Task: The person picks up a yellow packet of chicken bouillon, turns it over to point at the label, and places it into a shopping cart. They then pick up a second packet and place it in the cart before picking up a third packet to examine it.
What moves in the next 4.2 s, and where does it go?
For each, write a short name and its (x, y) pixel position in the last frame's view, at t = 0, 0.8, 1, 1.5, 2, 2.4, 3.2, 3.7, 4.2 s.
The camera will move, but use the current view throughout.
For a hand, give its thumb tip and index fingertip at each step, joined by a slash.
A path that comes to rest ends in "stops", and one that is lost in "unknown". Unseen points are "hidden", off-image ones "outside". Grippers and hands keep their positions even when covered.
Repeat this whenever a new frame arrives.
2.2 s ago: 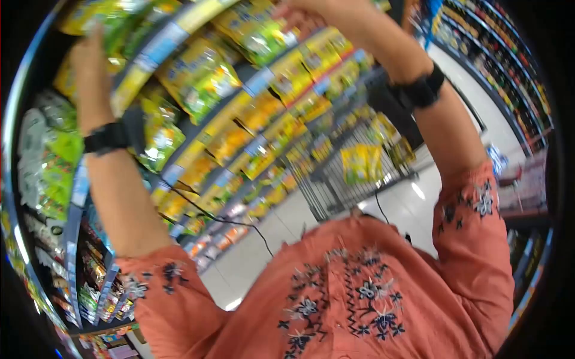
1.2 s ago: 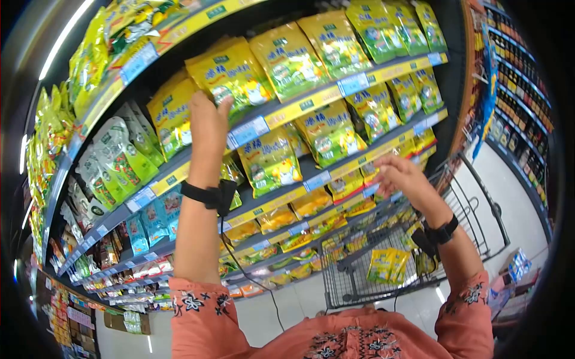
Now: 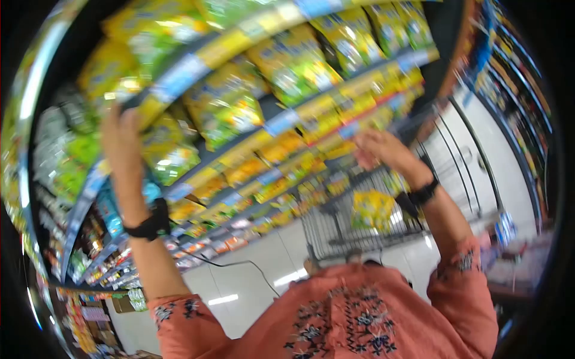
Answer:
yellow chicken bouillon packet: (367, 209) (367, 206) (367, 208) (364, 187) (288, 175) (169, 173) (87, 86) (93, 79) (98, 84)
left hand: (130, 113)/(116, 101) (294, 238)/(289, 230) (298, 235)/(293, 228) (294, 231)/(291, 223) (268, 210)/(276, 186) (186, 209)/(194, 183) (79, 115)/(85, 98) (98, 101)/(94, 93) (106, 120)/(82, 111)
right hand: (359, 143)/(356, 147) (375, 206)/(376, 210) (372, 210)/(374, 215) (368, 188)/(365, 189) (342, 174)/(325, 157) (226, 159)/(227, 156) (115, 108)/(118, 96) (119, 102)/(117, 94) (126, 115)/(116, 110)

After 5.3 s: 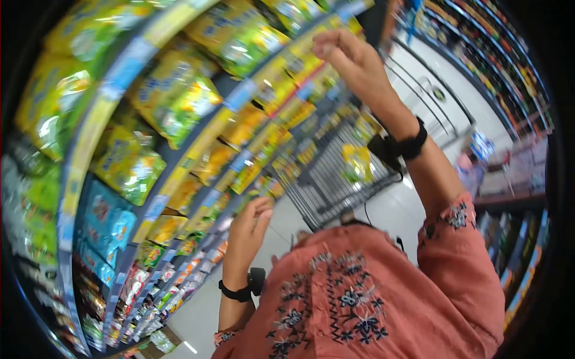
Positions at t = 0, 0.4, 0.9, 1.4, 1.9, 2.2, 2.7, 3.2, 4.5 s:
yellow chicken bouillon packet: (357, 162) (357, 162) (357, 160) (355, 165) (358, 149) (362, 126) (272, 161) (83, 148) (32, 107)
left hand: (268, 211)/(264, 199) (301, 206)/(295, 199) (321, 208)/(315, 207) (326, 200)/(319, 199) (322, 205)/(315, 200) (314, 190)/(307, 181) (275, 201)/(266, 170) (97, 195)/(98, 169) (33, 143)/(35, 140)
right hand: (325, 51)/(317, 43) (366, 116)/(367, 120) (363, 159)/(366, 163) (363, 169)/(365, 171) (360, 155)/(360, 156) (374, 128)/(369, 130) (319, 142)/(291, 130) (124, 172)/(129, 156) (63, 89)/(57, 87)

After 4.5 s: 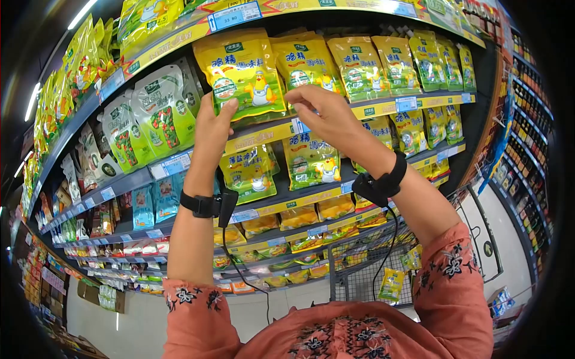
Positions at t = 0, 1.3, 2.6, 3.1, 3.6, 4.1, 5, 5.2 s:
yellow chicken bouillon packet: (241, 76) (242, 54) hidden hidden hidden hidden hidden hidden
left hand: (235, 100)/(227, 97) (229, 68)/(238, 78) (246, 29)/(244, 31) (263, 35)/(266, 31) (362, 252)/(362, 252) (366, 271)/(363, 276) (368, 282)/(366, 285) (367, 283)/(365, 285)
right hand: (298, 106)/(291, 98) (281, 80)/(279, 66) (321, 77)/(315, 63) (382, 117)/(378, 107) (427, 213)/(424, 214) (405, 273)/(404, 277) (396, 287)/(398, 290) (396, 289)/(397, 291)

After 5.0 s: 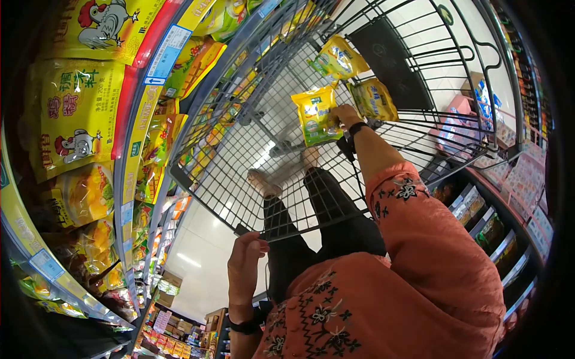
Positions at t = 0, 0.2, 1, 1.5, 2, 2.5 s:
yellow chicken bouillon packet: (317, 115) (318, 116) (245, 206) outside outside outside
left hand: (255, 244)/(257, 236) (254, 245)/(257, 237) (200, 293)/(204, 275) outside/(158, 358) outside outside
right hand: (330, 111)/(335, 111) (331, 112)/(335, 112) (301, 191)/(262, 169) outside/(140, 348) outside/(131, 353) outside/(132, 352)

